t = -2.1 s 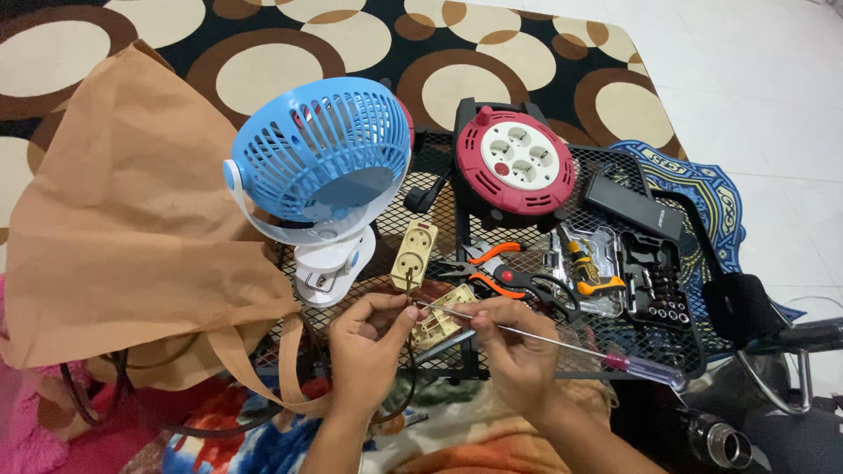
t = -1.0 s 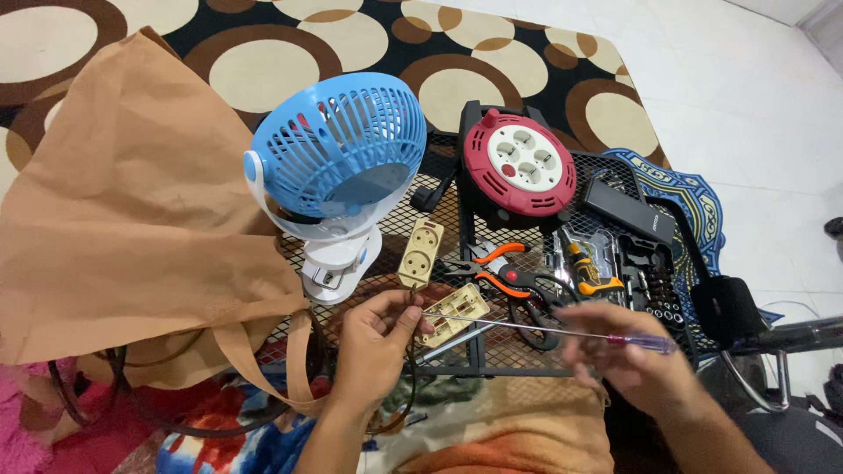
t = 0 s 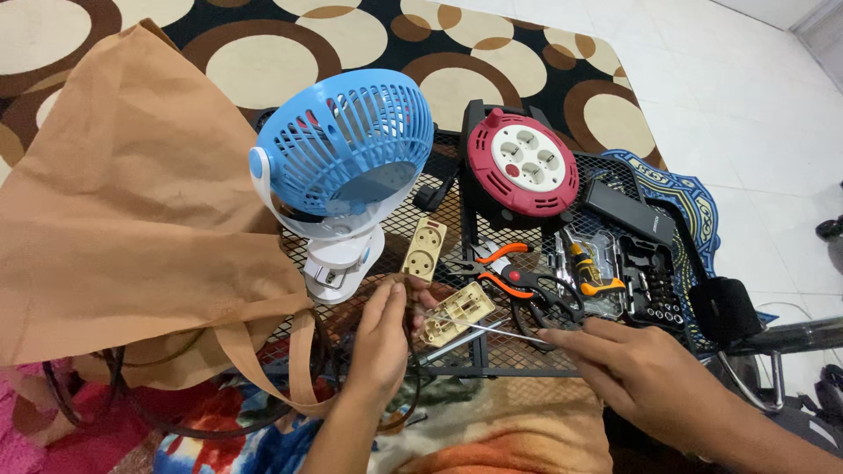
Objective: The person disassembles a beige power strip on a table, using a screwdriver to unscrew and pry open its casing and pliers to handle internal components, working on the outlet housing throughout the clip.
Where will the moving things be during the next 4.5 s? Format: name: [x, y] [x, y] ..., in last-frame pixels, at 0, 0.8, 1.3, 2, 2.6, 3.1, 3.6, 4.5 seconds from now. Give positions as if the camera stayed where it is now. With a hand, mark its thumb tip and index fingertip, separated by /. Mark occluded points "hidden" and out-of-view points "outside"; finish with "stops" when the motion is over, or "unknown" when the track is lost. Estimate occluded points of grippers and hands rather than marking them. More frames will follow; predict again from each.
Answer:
long screwdriver with purple handle: [540, 341] [404, 255] [482, 247] [466, 233] [473, 245] [457, 247] [465, 245] [478, 238]
brown cable with brass contact strips: [408, 292] [414, 283] [441, 290] [443, 293] [432, 300] [418, 306] [426, 306] [438, 305]
left hand: [399, 286]/[425, 288] [404, 284]/[418, 278] [431, 281]/[446, 278] [444, 288]/[442, 287] [425, 297]/[420, 289] [411, 305]/[417, 290] [427, 312]/[423, 283] [437, 305]/[444, 289]
right hand: [570, 366]/[542, 326] [429, 310]/[432, 279] [457, 299]/[474, 289] [459, 296]/[494, 292] [449, 302]/[483, 296] [436, 305]/[470, 299] [442, 302]/[473, 295] [453, 300]/[486, 290]

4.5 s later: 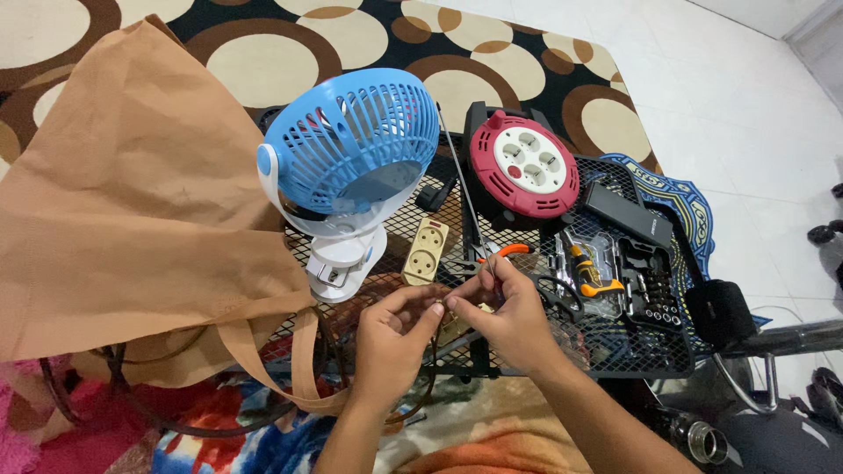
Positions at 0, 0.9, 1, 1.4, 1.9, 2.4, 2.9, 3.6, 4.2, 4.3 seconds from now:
long screwdriver with purple handle: [479, 240] [513, 237] [559, 296] [539, 347] [527, 348] [529, 348] [530, 342] [542, 333] stops
brown cable with brass contact strips: [439, 305] [433, 298] [433, 295] [419, 297] [405, 297] [408, 297] [410, 298] [421, 300] [427, 303] [427, 303]
left hand: [438, 306]/[445, 289] [435, 303]/[442, 291] [433, 302]/[440, 291] [420, 304]/[428, 294] [406, 306]/[413, 295] [409, 305]/[416, 295] [413, 305]/[420, 297] [420, 310]/[426, 292] [425, 313]/[430, 299] [425, 313]/[430, 300]
right hand: [454, 301]/[486, 291] [534, 285]/[528, 310] [567, 310]/[574, 334] [580, 377]/[553, 341] [561, 377]/[539, 341] [565, 377]/[538, 339] [566, 370]/[541, 332] [597, 371]/[549, 322] [582, 364]/[549, 323] [580, 364]/[550, 323]

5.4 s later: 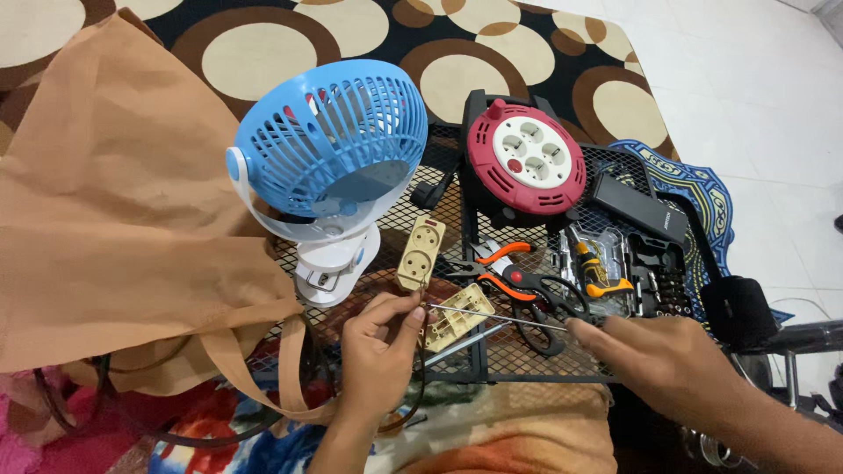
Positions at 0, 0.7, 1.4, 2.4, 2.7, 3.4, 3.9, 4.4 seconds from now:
long screwdriver with purple handle: [556, 328] [555, 331] [555, 327] [555, 283] [541, 282] stops
brown cable with brass contact strips: [424, 302] [417, 295] [418, 296] [422, 297] [438, 301] [465, 328] [470, 334] [462, 330]
left hand: [422, 309]/[427, 297] [418, 306]/[423, 292] [418, 304]/[421, 293] [423, 311]/[428, 296] [436, 313]/[442, 301] [460, 336]/[462, 324] [462, 337]/[475, 332] [475, 341]/[486, 336]
right hand: [601, 361]/[568, 316] [604, 370]/[579, 332] [597, 358]/[573, 324] [575, 303]/[571, 276] [556, 313]/[560, 281] [476, 336]/[469, 334] [498, 342]/[498, 342] [519, 336]/[512, 326]

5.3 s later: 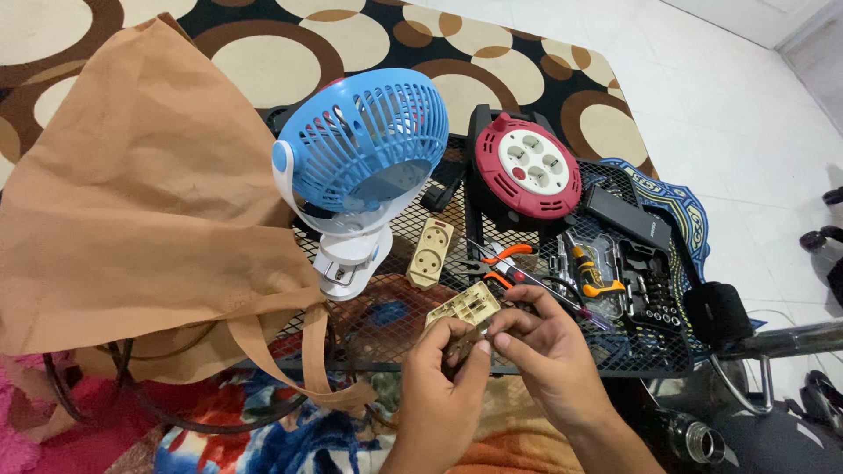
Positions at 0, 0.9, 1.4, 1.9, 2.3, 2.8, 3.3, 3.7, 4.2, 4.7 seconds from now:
slim silver precision screwdriver: [486, 332] [486, 332] [486, 332] [453, 338] [471, 345] [564, 299] [499, 324] [502, 324] [499, 331] [491, 342]
brown cable with brass contact strips: [472, 340] [483, 337] [396, 287] [411, 292] [422, 295] [424, 299] [430, 300] stops
left hand: [487, 344]/[481, 347] [494, 343]/[492, 347] [410, 283]/[413, 292] [428, 286]/[434, 287] [441, 291]/[448, 287] [442, 297]/[446, 291] [448, 299]/[452, 293] stops
right hand: [500, 338]/[505, 296] [502, 337]/[507, 303] [526, 289]/[524, 275] [512, 344]/[509, 326] [522, 345]/[515, 333] [531, 316]/[535, 310] [475, 312]/[481, 306] [474, 312]/[480, 304] [469, 313]/[474, 306] [461, 315]/[467, 308]

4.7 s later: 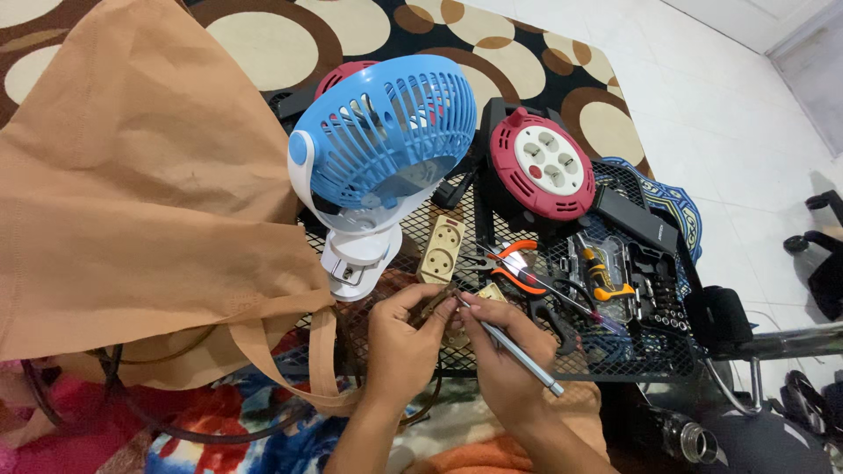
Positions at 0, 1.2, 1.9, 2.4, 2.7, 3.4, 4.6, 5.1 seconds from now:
long screwdriver with purple handle: [549, 288] [549, 288] [549, 288] [540, 288] [554, 284] [512, 341] stops
slim silver precision screwdriver: [514, 349] [576, 307] [512, 316] stops
brown cable with brass contact strips: [437, 300] [438, 299] [403, 298] [371, 290] [374, 290] [406, 296] [416, 297] [418, 297]
left hand: [455, 300]/[457, 296] [454, 299]/[453, 292] [417, 299]/[419, 297] [383, 294]/[389, 293] [386, 294]/[390, 293] [421, 299]/[422, 288] [431, 295]/[437, 286] [432, 294]/[440, 287]
right hand: [465, 314]/[471, 307] [518, 310]/[525, 300] [500, 347]/[513, 320] [516, 301]/[517, 286] [528, 292]/[532, 286] [517, 374]/[495, 334] [531, 377]/[502, 331] [531, 376]/[503, 336]

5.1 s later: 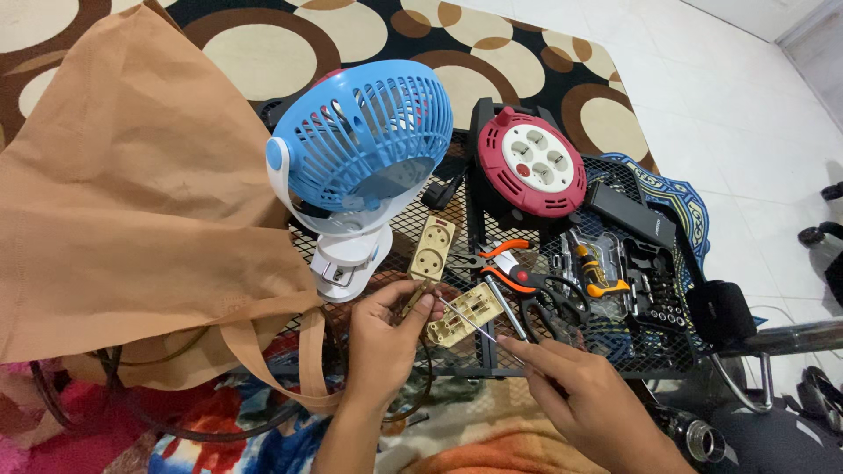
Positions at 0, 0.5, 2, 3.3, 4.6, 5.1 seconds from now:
long screwdriver with purple handle: [501, 345] [501, 341] [508, 342] [531, 330] hidden hidden
brown cable with brass contact strips: [416, 298] [415, 299] [423, 307] [424, 303] [453, 323] [451, 327]
left hand: [430, 295]/[438, 288] [430, 295]/[438, 289] [439, 304]/[443, 293] [440, 304]/[443, 291] [465, 327]/[466, 313] [449, 330]/[462, 315]
right hand: [530, 375]/[502, 335] [530, 374]/[499, 330] [536, 383]/[505, 334] [558, 355]/[543, 332] [495, 336]/[484, 313] [484, 332]/[479, 328]

